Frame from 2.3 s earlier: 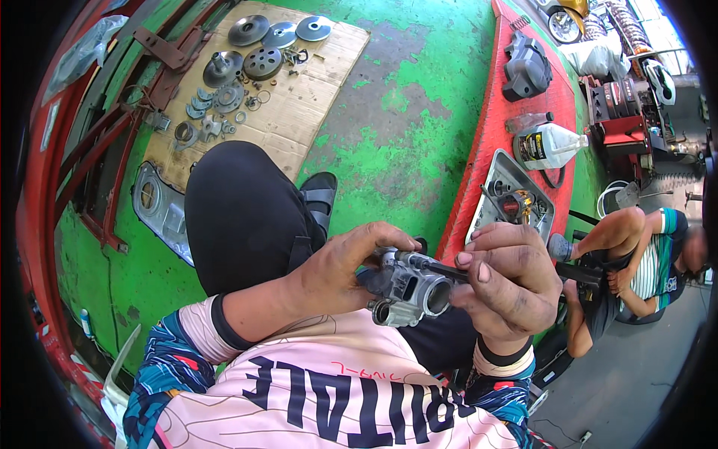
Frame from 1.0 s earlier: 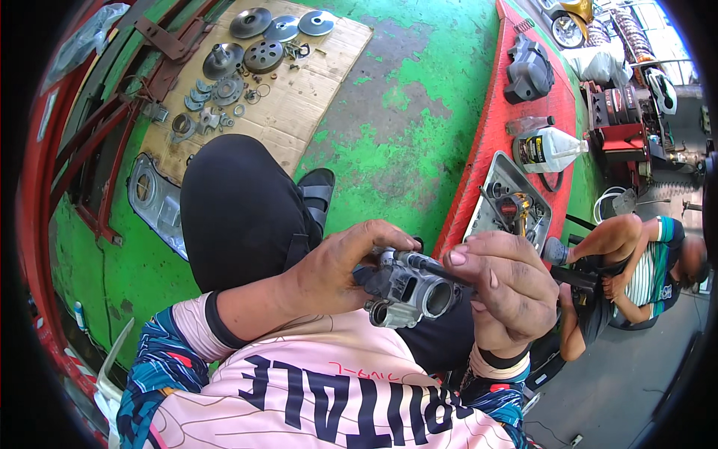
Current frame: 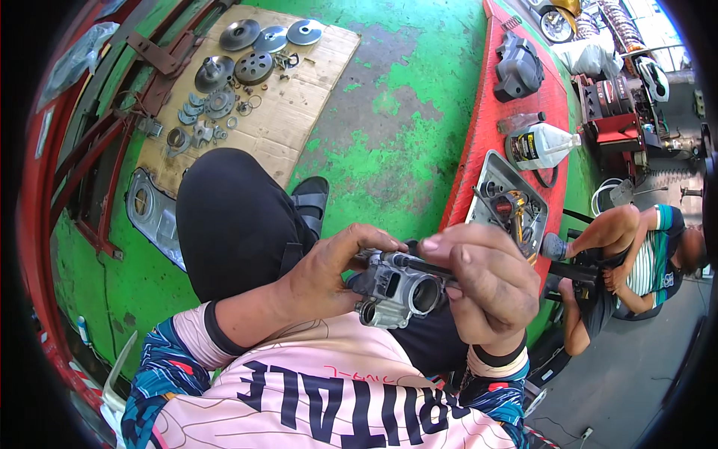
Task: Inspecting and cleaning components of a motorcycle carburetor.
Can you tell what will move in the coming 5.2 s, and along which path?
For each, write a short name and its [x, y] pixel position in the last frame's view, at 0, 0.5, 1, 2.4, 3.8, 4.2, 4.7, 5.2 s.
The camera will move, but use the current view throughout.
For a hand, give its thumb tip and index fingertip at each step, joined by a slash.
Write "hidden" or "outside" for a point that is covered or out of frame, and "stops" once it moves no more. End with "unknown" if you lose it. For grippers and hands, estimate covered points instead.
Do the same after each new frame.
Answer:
silver carburetor (throttle body): [396, 291] [387, 290] [387, 286] [431, 296] [412, 288] [396, 267] [395, 265] [392, 257]
long black screwdriver bit: [426, 267] [419, 264] [416, 262] [463, 274] [503, 284] [462, 284] [452, 281] [455, 271]
left hand: [377, 291]/[396, 248] [374, 291]/[391, 247] [372, 288]/[389, 244] [414, 301]/[423, 257] [394, 295]/[405, 246] [381, 280]/[382, 222] [377, 274]/[380, 220] [379, 264]/[376, 215]
right hand: [426, 304]/[445, 244] [437, 267]/[440, 230] [424, 277]/[436, 229] [475, 299]/[516, 246] [530, 317]/[557, 275] [478, 295]/[493, 286] [473, 284]/[483, 267] [460, 289]/[478, 231]

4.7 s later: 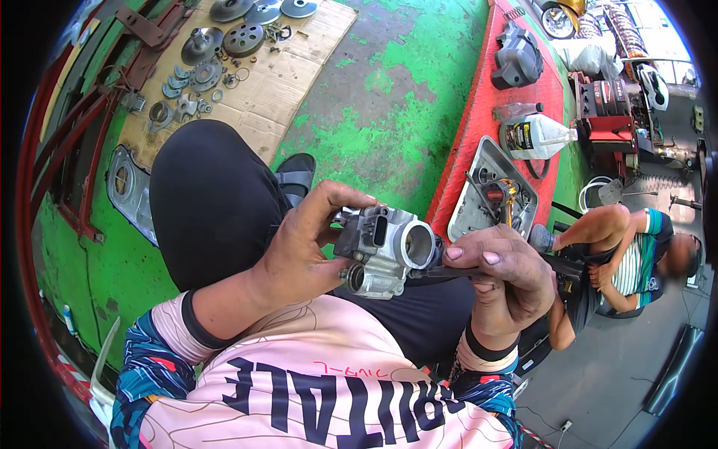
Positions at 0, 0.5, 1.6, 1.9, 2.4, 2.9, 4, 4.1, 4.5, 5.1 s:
silver carburetor (throttle body): [385, 250] [382, 241] [411, 234] [414, 235] [421, 267] [421, 281] [402, 281] stops
long black screwdriver bit: [449, 272] [452, 262] [464, 253] [469, 253] [466, 289] [466, 318] [457, 324] stops
left hand: [365, 258]/[372, 203] [367, 248]/[367, 196] [393, 247]/[401, 196] [398, 246]/[406, 199] [401, 281]/[427, 232] [394, 289]/[429, 241] [379, 294]/[410, 237] stops
right hand: [471, 276]/[482, 259] [456, 280]/[478, 221] [470, 276]/[496, 215] [476, 267]/[486, 237] [491, 308]/[502, 287] [478, 338]/[526, 324] [468, 348]/[515, 331] [473, 345]/[516, 328] [470, 341]/[520, 328] [470, 344]/[510, 323]

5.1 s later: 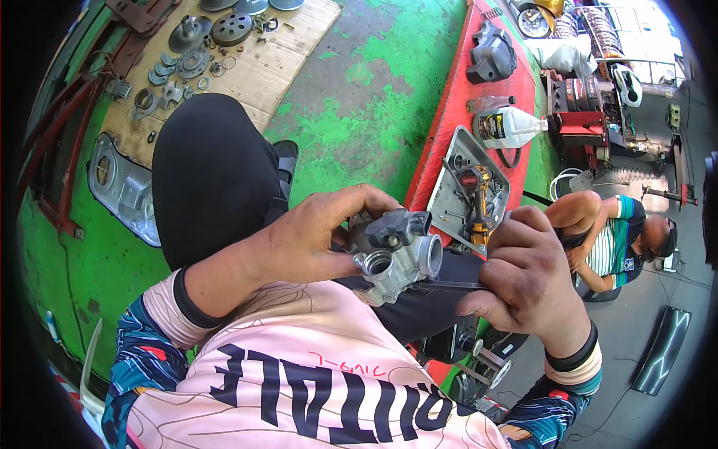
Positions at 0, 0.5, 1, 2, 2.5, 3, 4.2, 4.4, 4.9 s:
silver carburetor (throttle body): [394, 255] [396, 252] [388, 245] [357, 207] [349, 204] [325, 202] [275, 149] [267, 140] [264, 152]
long black screwdriver bit: [449, 286] [450, 286] [440, 272] [395, 235] [388, 231] [383, 222] [268, 151] [248, 141] [239, 145]
chrome L-shaped socket wrench: [453, 216] [453, 216] [453, 216] [453, 216] [453, 216] [453, 216] [453, 216] [453, 216] [433, 204]
left hand: [375, 267]/[400, 214] [376, 267]/[399, 213] [367, 262]/[390, 209] [343, 225]/[357, 180] [336, 218]/[349, 175] [317, 215]/[326, 167] [265, 209]/[284, 105] [257, 201]/[274, 92] [268, 211]/[266, 103]
right hand: [463, 309]/[498, 286] [457, 296]/[505, 287] [445, 289]/[486, 280] [408, 246]/[421, 234] [406, 247]/[418, 238] [401, 244]/[422, 236] [484, 162]/[483, 162] [434, 192]/[435, 195] [423, 199]/[417, 206]

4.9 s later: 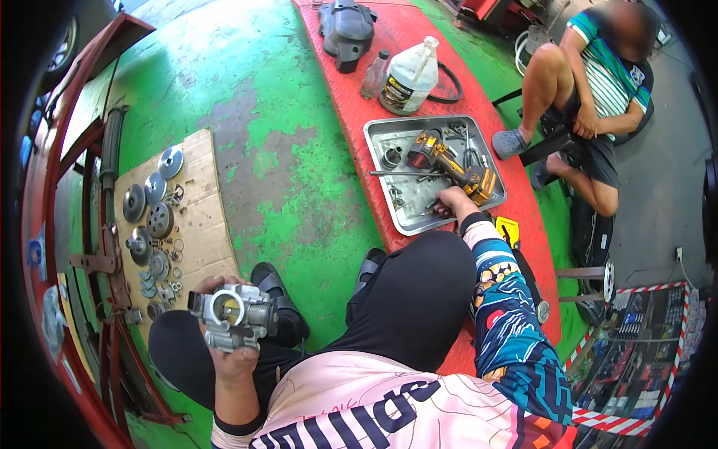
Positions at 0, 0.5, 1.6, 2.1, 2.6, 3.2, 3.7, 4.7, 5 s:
silver carburetor (throttle body): [236, 315] [296, 292] [305, 298] [283, 289] [249, 299] [221, 315] [217, 313] [211, 320] [226, 331]
long black screwdriver bit: [218, 324] [330, 294] [333, 315] [320, 297] [293, 301] [262, 332] [260, 327] [272, 297] [250, 324]
chrome L-shaped socket wrench: [433, 207] [425, 208] hidden [211, 429] [229, 418] [227, 425] [222, 419] [222, 434] [218, 439]
left hand: [255, 357]/[219, 275] [324, 316]/[270, 256] [332, 319]/[288, 259] [284, 285]/[274, 261] [263, 297]/[239, 274] [237, 323]/[218, 284] [224, 307]/[210, 284] [217, 325]/[197, 298] [235, 342]/[207, 290]
right hand: [438, 194]/[439, 203] [478, 173]/[465, 160] [374, 307]/[348, 285] [352, 295]/[364, 302] [337, 295]/[342, 319] [289, 327]/[320, 354] [286, 322]/[321, 350] [295, 296]/[286, 291] [282, 330]/[255, 315]

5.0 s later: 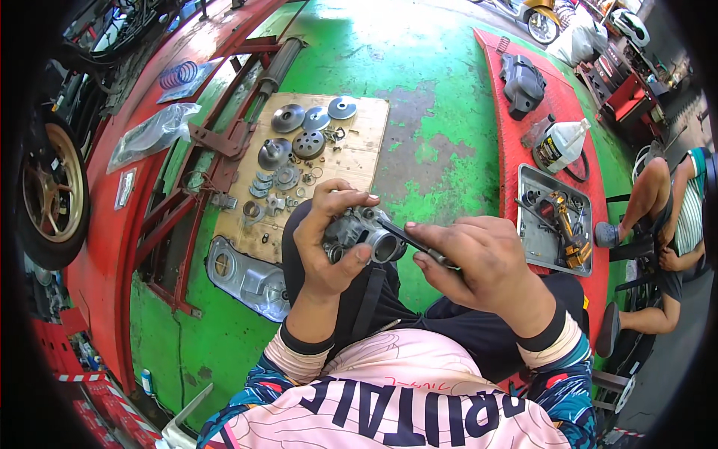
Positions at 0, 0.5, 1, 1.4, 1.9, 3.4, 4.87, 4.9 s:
silver carburetor (throttle body): [362, 236] [358, 246] [347, 245] [341, 246] [340, 243] [341, 256] [351, 258] [350, 255]
long black screwdriver bit: [404, 236] [384, 230] [390, 238] [375, 242] [395, 243] [385, 261] [397, 267] [394, 261]
chrome L-shaped socket wrench: [442, 259] [500, 189] [427, 260] [398, 258] [420, 259] [419, 290] [432, 292] [430, 285]
left hand: [373, 246]/[364, 194] [383, 266]/[369, 226] [375, 259]/[362, 225] [374, 260]/[353, 227] [363, 257]/[346, 223] [368, 279]/[363, 236] [376, 281]/[370, 240] [376, 277]/[368, 237]
right hand: [426, 257]/[421, 227] [433, 263]/[406, 233] [400, 278]/[410, 257] [392, 254]/[408, 283] [415, 258]/[435, 282] [408, 304]/[427, 267] [409, 296]/[440, 292] [407, 288]/[433, 283]

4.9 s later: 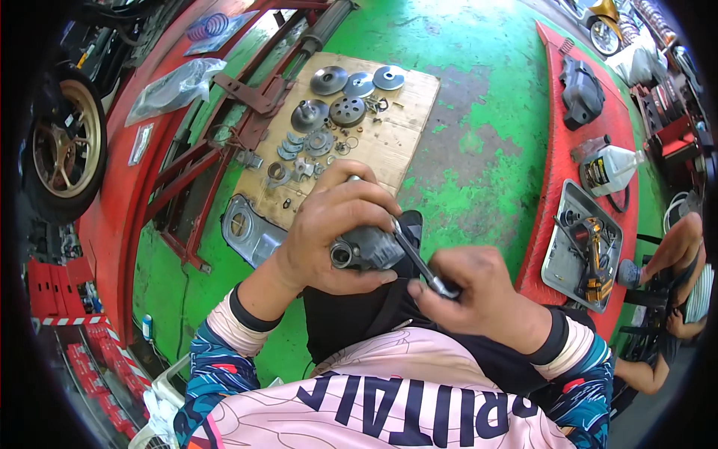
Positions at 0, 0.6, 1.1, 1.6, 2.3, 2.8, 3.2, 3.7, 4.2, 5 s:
silver carburetor (throttle body): [367, 245] [354, 198] [359, 197] [361, 209] [368, 229] [327, 180] [317, 170] [305, 137] [329, 130] [357, 112]
long black screwdriver bit: [413, 257] [403, 262] [380, 247] [379, 264] [387, 293] [319, 245] [567, 237] [550, 250] [532, 263] [532, 263]
chrome L-shaped socket wrench: [444, 291] [439, 295] [479, 229] [401, 291] [410, 321] [444, 239] [577, 247] [561, 261] [544, 275] [544, 275]
yellow and black cordless impact driver: [593, 254] [593, 254] [593, 254] [593, 254] [593, 254] [593, 254] [593, 254] [593, 254] [593, 254] [617, 238]
left hand: [390, 273]/[390, 230] [373, 218]/[365, 178] [381, 213]/[377, 177] [383, 232]/[380, 193] [395, 255]/[392, 208] [343, 201]/[328, 159] [319, 175]/[311, 146] [310, 133]/[303, 108] [335, 122]/[334, 107] [361, 107]/[355, 91]
right hand: [420, 288]/[448, 289] [419, 285]/[428, 278] [395, 268]/[411, 259] [390, 315]/[415, 277] [396, 321]/[438, 325] [370, 278]/[401, 281] [573, 246]/[572, 249] [518, 267]/[521, 263] [584, 254]/[584, 254] [581, 269]/[591, 263]

